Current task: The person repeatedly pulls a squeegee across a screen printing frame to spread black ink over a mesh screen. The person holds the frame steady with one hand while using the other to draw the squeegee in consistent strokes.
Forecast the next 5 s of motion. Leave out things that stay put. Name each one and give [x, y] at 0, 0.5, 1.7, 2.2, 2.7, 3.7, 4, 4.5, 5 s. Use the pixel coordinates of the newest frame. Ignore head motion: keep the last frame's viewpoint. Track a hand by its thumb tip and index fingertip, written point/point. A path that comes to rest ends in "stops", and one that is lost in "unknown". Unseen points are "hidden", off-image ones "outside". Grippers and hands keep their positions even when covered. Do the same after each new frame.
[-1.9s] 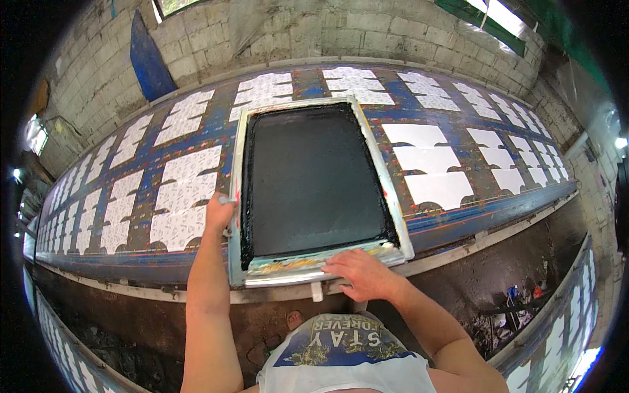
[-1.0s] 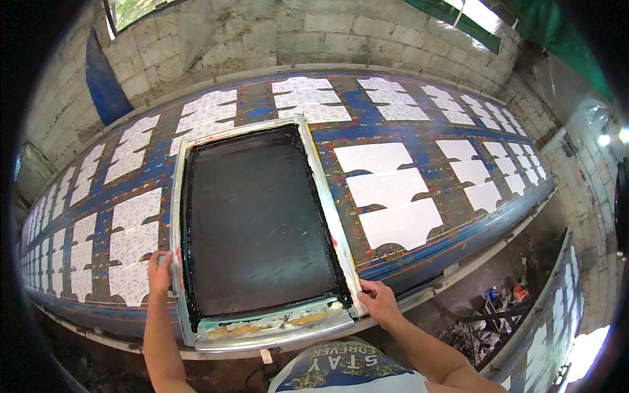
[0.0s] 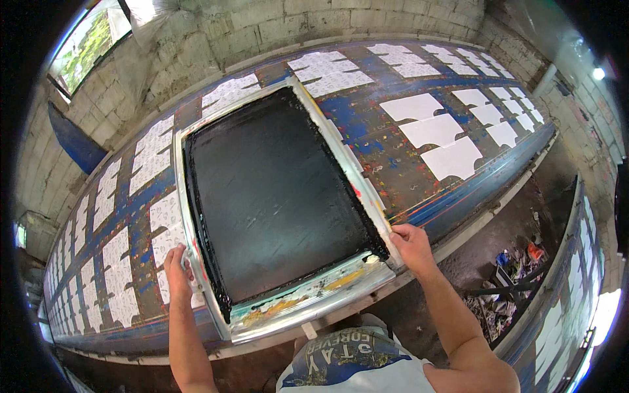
aluminum screen printing frame with black mesh: [275, 196] [319, 178] [314, 195] [315, 189] [313, 191] [307, 193] [310, 192] [316, 193] [319, 195]
squeegee with long metal handle: [312, 300] [361, 283] [351, 259] [345, 246] [342, 243] [281, 111] [285, 115] [316, 170] [359, 254]
left hand: [179, 246]/[184, 249] [216, 233]/[220, 236] [237, 233]/[235, 230] [232, 231]/[234, 229] [233, 234]/[233, 232] [238, 245]/[233, 243] [237, 247]/[234, 245] [237, 238]/[232, 235] [237, 234]/[234, 228]
right hand: [389, 235]/[391, 231] [426, 221]/[423, 216] [373, 256]/[350, 246] [361, 246]/[342, 233] [355, 244]/[344, 236] [294, 108]/[281, 106] [297, 113]/[288, 114] [331, 166]/[321, 165] [373, 248]/[359, 246]

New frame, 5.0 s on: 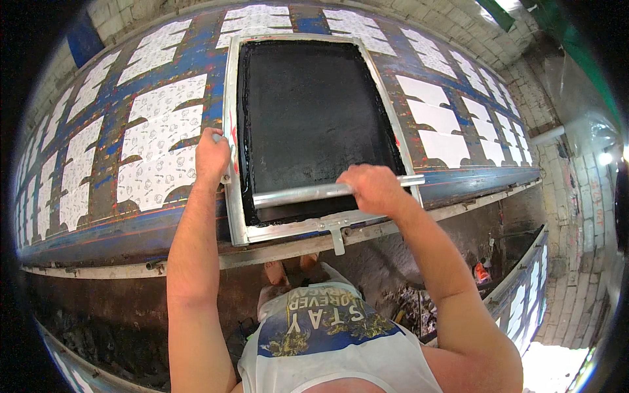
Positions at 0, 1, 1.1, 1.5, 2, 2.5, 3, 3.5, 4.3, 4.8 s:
aluminum screen printing frame with black mesh: [316, 126] [328, 121] [325, 122] [325, 119] [356, 109] [423, 114] [447, 123] [429, 124] [436, 127] [433, 127]
squeegee with long metal handle: [341, 192] [332, 219] [330, 221] [339, 224] [362, 216] [436, 196] [456, 195] [456, 192] [458, 182] [444, 115]
left hand: [221, 139]/[219, 133] [212, 131]/[193, 141] [210, 131]/[194, 142] [206, 133]/[207, 146] [213, 117]/[216, 132] [341, 103]/[336, 114] [390, 113]/[383, 122] [388, 118]/[378, 125] [386, 130]/[377, 124] [384, 135]/[376, 129]
right hand: [357, 190]/[344, 183] [411, 197]/[411, 181] [408, 199]/[405, 185] [410, 197]/[408, 189] [434, 182]/[431, 176] [467, 177]/[465, 174] [480, 181]/[477, 177] [483, 187]/[484, 174] [468, 186]/[462, 180] [451, 122]/[447, 116]

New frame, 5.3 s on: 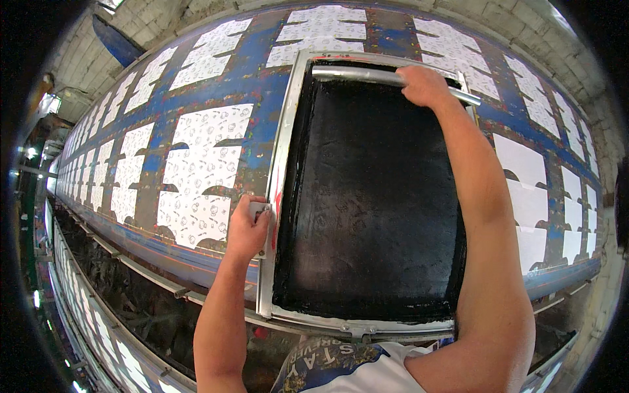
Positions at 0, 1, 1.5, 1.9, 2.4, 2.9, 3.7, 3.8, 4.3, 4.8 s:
aluminum screen printing frame with black mesh: [375, 192] [380, 198] [386, 199] [386, 183] [393, 200] [397, 198] [498, 204] [511, 207] [534, 216] [533, 216]
squeegee with long metal handle: [398, 81] [391, 224] [373, 314] [373, 328] [362, 304] [369, 317] [470, 310] [482, 311] [507, 308] [509, 303]
left hand: [265, 212]/[261, 202] [270, 201]/[266, 191] [273, 192]/[267, 180] [265, 191]/[257, 179] [257, 183]/[251, 186] [252, 191]/[255, 195] [367, 185]/[365, 188] [398, 192]/[394, 194] [464, 214]/[457, 214] [473, 216]/[465, 215]
right hand: [411, 85]/[402, 79] [407, 229]/[393, 217] [388, 321]/[376, 305] [380, 341]/[378, 321] [461, 296]/[467, 281] [465, 299]/[468, 286] [527, 283]/[527, 276] [532, 282]/[532, 276] [544, 280]/[544, 274] [546, 281]/[550, 272]

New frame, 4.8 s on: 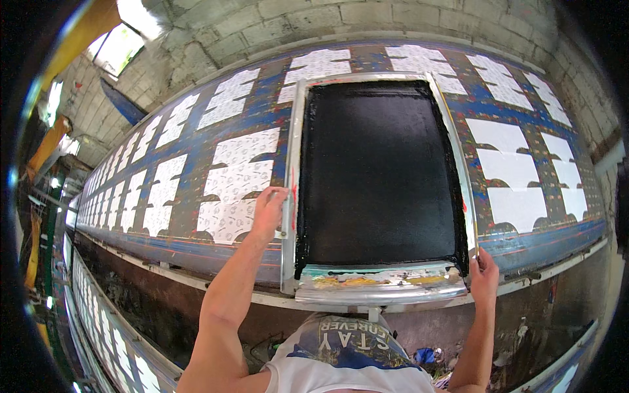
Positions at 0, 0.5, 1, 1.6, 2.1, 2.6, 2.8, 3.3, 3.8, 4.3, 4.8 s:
aluminum screen printing frame with black mesh: [381, 177] [373, 171] [371, 182] [375, 180] [372, 178] [378, 185] [375, 190] [382, 188] [382, 182] stops
squeegee with long metal handle: [381, 284] [384, 279] [390, 267] [383, 123] [376, 101] [387, 167] [390, 206] [389, 278] [389, 286] stops
left hand: [284, 190]/[286, 193] [299, 195]/[293, 193] [300, 192]/[294, 192] [294, 198]/[285, 199] [294, 200]/[283, 200] [292, 194]/[284, 196] [293, 190]/[287, 193] [296, 186]/[289, 188] [289, 188]/[279, 190] [284, 191]/[270, 193] [280, 193]/[280, 195]
right hand: [472, 260]/[479, 247] [405, 288]/[393, 274] [402, 273]/[396, 263] [390, 128]/[387, 122] [383, 102]/[377, 99] [396, 165]/[386, 161] [401, 206]/[388, 199] [402, 282]/[388, 270] [406, 304]/[397, 285] [468, 266]/[471, 252] [475, 263]/[474, 256]

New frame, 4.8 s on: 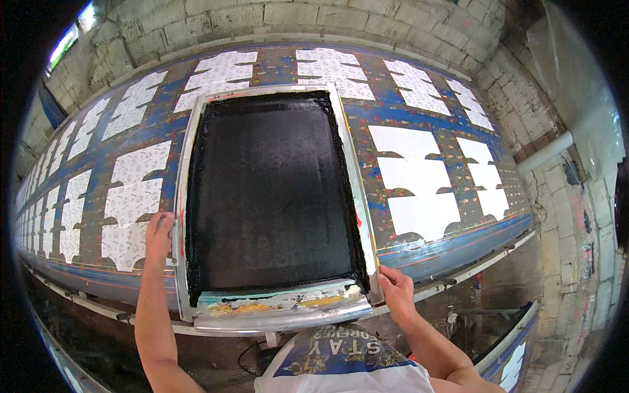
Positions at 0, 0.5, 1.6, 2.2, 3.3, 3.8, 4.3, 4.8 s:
aluminum screen printing frame with black mesh: [272, 196] [301, 189] [421, 179] [424, 188] [421, 193] [418, 189] [414, 188] [409, 188]
squeegee with long metal handle: [282, 309] [301, 305] [432, 270] [435, 269] [435, 242] [427, 236] [418, 159] [399, 105]
left hand: [169, 214]/[170, 216] [166, 200]/[172, 207] [356, 191]/[353, 196] [352, 194]/[343, 197] [362, 192]/[344, 195] [359, 191]/[340, 193] [341, 204]/[338, 200] [343, 209]/[343, 206]
right hand: [379, 276]/[378, 268] [402, 264]/[400, 257] [476, 238]/[473, 234] [479, 241]/[479, 231] [446, 244]/[436, 230] [436, 242]/[426, 229] [427, 164]/[418, 152] [406, 111]/[399, 101]

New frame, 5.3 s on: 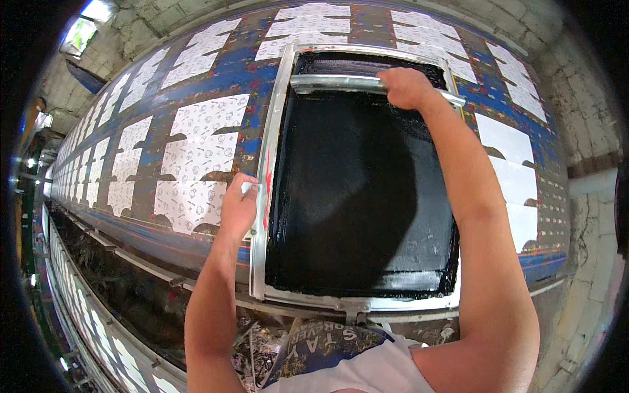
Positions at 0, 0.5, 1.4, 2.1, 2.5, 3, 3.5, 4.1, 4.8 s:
aluminum screen printing frame with black mesh: [366, 174] [367, 178] [368, 163] [381, 176] [394, 172] [472, 183] [521, 195] [524, 196] [516, 191]
squeegee with long metal handle: [378, 86] [378, 206] [374, 304] [363, 292] [369, 296] [450, 289] [505, 282] [509, 282] [513, 274]
left hand: [252, 186]/[253, 182] [259, 177]/[259, 172] [246, 166]/[243, 165] [243, 170]/[248, 179] [237, 167]/[245, 178] [325, 155]/[327, 164] [445, 185]/[441, 189] [473, 196]/[464, 199] [464, 194]/[450, 190]
right hand: [393, 91]/[383, 83] [400, 210]/[390, 201] [394, 311]/[393, 290] [452, 281]/[457, 267] [466, 282]/[468, 269] [512, 266]/[512, 258] [541, 261]/[540, 255] [543, 264]/[545, 254] [528, 284]/[526, 272]

